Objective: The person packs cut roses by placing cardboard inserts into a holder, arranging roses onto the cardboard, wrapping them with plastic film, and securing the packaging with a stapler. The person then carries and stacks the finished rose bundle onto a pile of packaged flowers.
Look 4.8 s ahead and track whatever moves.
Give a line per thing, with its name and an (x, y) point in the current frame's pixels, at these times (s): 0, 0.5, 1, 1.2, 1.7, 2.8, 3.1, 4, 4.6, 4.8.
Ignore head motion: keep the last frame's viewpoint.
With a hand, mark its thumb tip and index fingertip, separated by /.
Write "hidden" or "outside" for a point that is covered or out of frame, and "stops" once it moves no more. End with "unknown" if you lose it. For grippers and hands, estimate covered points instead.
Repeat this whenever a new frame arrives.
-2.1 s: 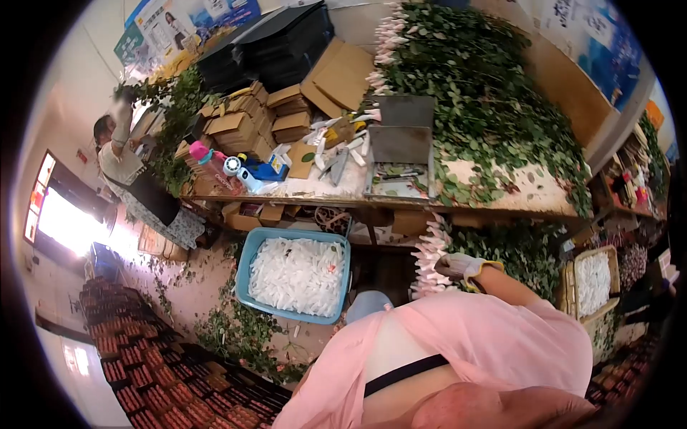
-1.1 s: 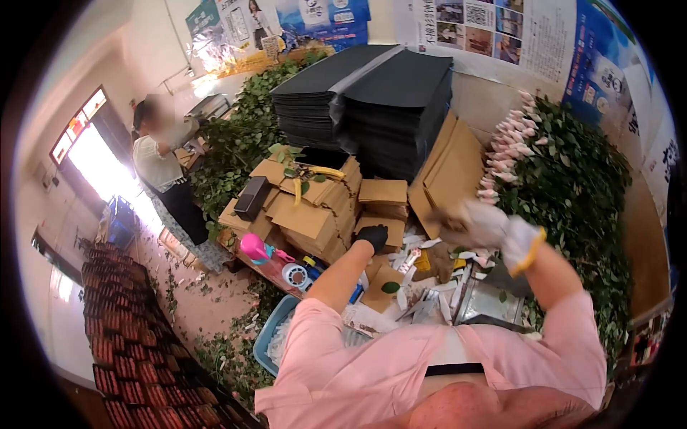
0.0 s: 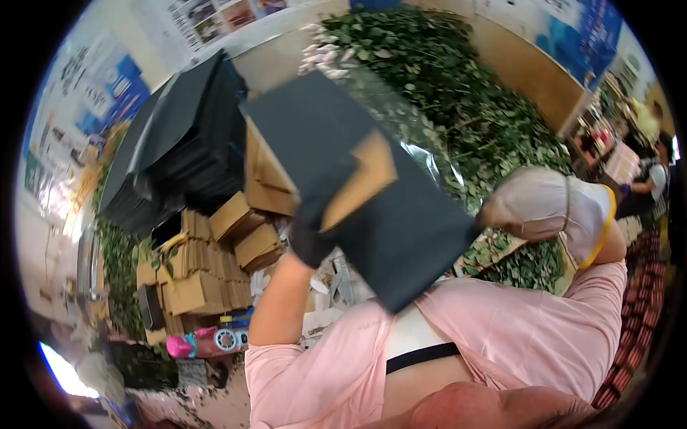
black corrugated wrapping sheet with clear film: (360, 188) (386, 215) (397, 245) (400, 241) (411, 231) (409, 219) (411, 219) (402, 203) stops
small brown cardboard insert: (363, 177) (395, 223) (400, 223) (437, 205) (394, 220) (395, 232) (396, 227) (391, 223) (387, 202) (387, 202)
pair of leafy pink roses: hidden hidden hidden hidden hidden hidden hidden (475, 135) (430, 232) (427, 233)
left hand: (331, 211)/(335, 202) (390, 245)/(394, 242) (383, 251)/(382, 234) (385, 258)/(382, 227) (385, 246)/(380, 224) (399, 256)/(400, 228) (404, 258)/(402, 226) (391, 239)/(395, 230) (384, 251)/(389, 240) (394, 255)/(405, 235)
right hand: (510, 211)/(496, 213) (415, 221)/(418, 224) (416, 239)/(416, 237) (448, 219)/(450, 219) (412, 233)/(415, 234) (433, 250)/(425, 244) (418, 184)/(406, 176) (524, 143)/(520, 137) (445, 220)/(441, 214) (450, 188)/(442, 187)

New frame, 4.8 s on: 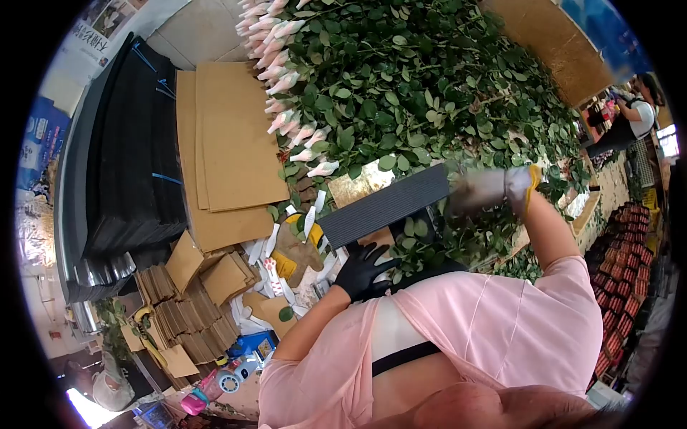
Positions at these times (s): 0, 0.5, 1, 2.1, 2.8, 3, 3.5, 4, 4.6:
leafy pink rose: hidden (430, 83) (433, 230) (422, 239) (422, 239) (422, 239) (422, 239) (422, 239) hidden
leafy pink rose: hidden hidden hidden (422, 210) (423, 225) (427, 220) (419, 224) (419, 224) hidden
leafy pink rose: hidden hidden hidden hidden hidden hidden hidden (516, 107) (427, 243)
left hand: (386, 283)/(399, 259) (382, 288)/(387, 261) (378, 288)/(383, 262) (377, 268)/(370, 242) (378, 276)/(375, 248) (381, 273)/(379, 249) (381, 270)/(377, 245) stops
right hand: (461, 216)/(448, 206) (488, 67)/(486, 61) (477, 218)/(467, 202) (474, 208)/(462, 196) (478, 208)/(471, 201) (485, 213)/(479, 206) (481, 133)/(477, 119) (525, 132)/(520, 115) (421, 248)/(404, 237)

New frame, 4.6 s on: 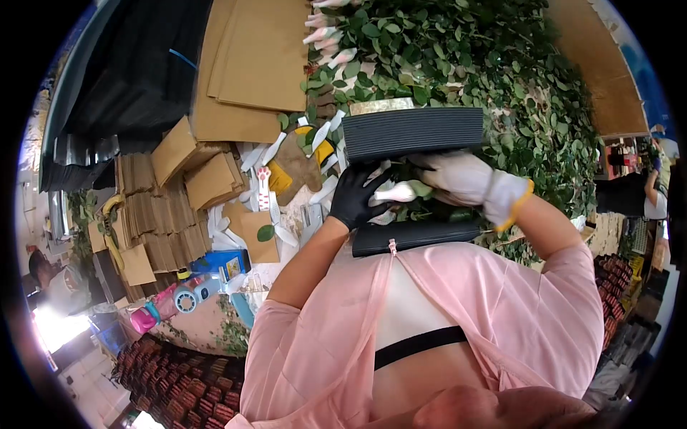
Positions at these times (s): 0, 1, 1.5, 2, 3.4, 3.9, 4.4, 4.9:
leafy pink rose: (442, 189) (423, 208) (423, 208) (423, 208) (435, 190) (451, 199) (418, 170) (414, 170)
left hand: (386, 205)/(391, 174) (316, 175)/(315, 168) (361, 226)/(360, 216) (379, 216)/(377, 202) (383, 215)/(387, 191) (375, 198)/(383, 183) (377, 197)/(378, 186) (375, 199)/(379, 176)
right hand: (434, 192)/(420, 175) (422, 214)/(403, 193) (420, 216)/(404, 194) (420, 211)/(400, 191) (434, 192)/(424, 183) (452, 196)/(441, 188) (415, 171)/(397, 163) (407, 173)/(394, 166)

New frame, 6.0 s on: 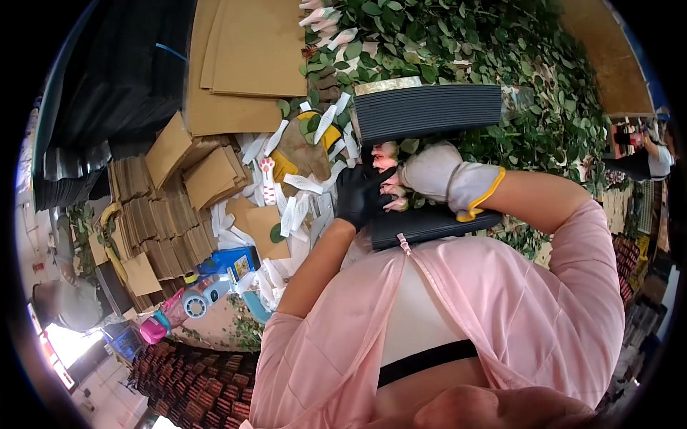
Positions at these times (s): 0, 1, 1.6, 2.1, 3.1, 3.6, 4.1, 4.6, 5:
black corrugated wrapping sheet with clear film: hidden hidden hidden hidden (420, 135) (405, 124) (423, 130) (415, 131) (418, 125)
small brown cardboard insert: (268, 232) (268, 232) (268, 232) (268, 232) (268, 232) (232, 224) (430, 182) (406, 179) (405, 177)
left hand: (392, 198)/(394, 174) (394, 201)/(395, 172) (354, 198)/(356, 182) (386, 186)/(396, 180) (394, 197)/(383, 160) (368, 225)/(354, 184) (391, 190)/(397, 160) (378, 195)/(382, 170) (395, 211)/(404, 163)
right hand: (415, 184)/(419, 180) (413, 169)/(415, 161) (478, 174)/(460, 163) (250, 69)/(165, 39) (424, 193)/(399, 173) (256, 233)/(255, 229) (446, 182)/(446, 182) (419, 182)/(425, 185) (422, 183)/(426, 177)

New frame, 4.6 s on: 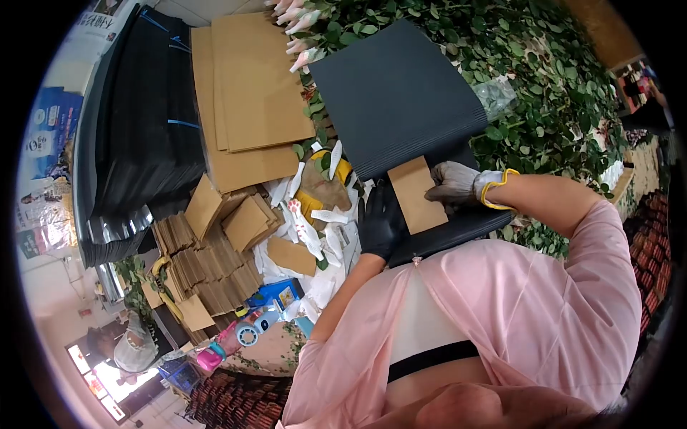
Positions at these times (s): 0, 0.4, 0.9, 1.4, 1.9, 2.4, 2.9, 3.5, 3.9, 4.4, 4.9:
leafy pink rose: hidden hidden hidden outside (479, 210) (471, 202) stops
bunch of roses with netted buds: hidden hidden hidden hidden hidden (387, 15) outside (402, 12) (424, 61) (417, 62) (396, 55)
left hand: (397, 214)/(396, 190) (416, 226)/(415, 180) (411, 210)/(412, 184) (428, 220)/(433, 195) (407, 215)/(416, 208) (407, 228)/(418, 215) (408, 230)/(418, 207) (340, 230)/(359, 218) (366, 115)/(365, 89) (357, 113)/(355, 94) (331, 73)/(340, 62)
right hand: (431, 196)/(437, 197) (435, 195)/(439, 188) (384, 60)/(376, 58) outside (536, 185)/(515, 170) (404, 18)/(397, 7) outside (445, 1)/outside (474, 95)/(462, 80) (418, 59)/(408, 56) (412, 50)/outside

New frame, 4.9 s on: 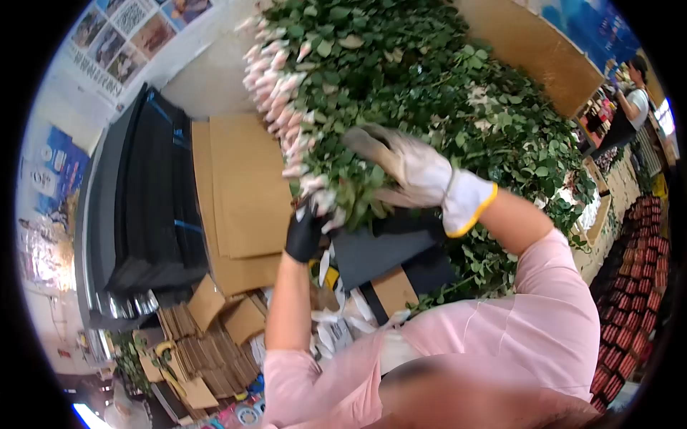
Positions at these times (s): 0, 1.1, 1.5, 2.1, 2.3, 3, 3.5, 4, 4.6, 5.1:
pair of roses with netted buds: hidden (435, 140) (445, 95) (405, 206) (407, 198) (378, 184) (352, 104) (558, 50) (565, 117) (440, 149)
left hand: (318, 199)/(325, 185) (381, 191)/(386, 172) (314, 169)/(309, 157) (338, 250)/(340, 223) (324, 244)/(321, 221) (280, 190)/(284, 175) (284, 106)/(298, 89) (329, 154)/(315, 145) (326, 212)/(338, 205) (327, 202)/(327, 187)
right hand: (382, 184)/(359, 141) (425, 145)/(420, 144) (441, 103)/(436, 98) (427, 207)/(416, 201) (433, 200)/(422, 194) (385, 210)/(365, 195) (330, 114)/(308, 102) unknown

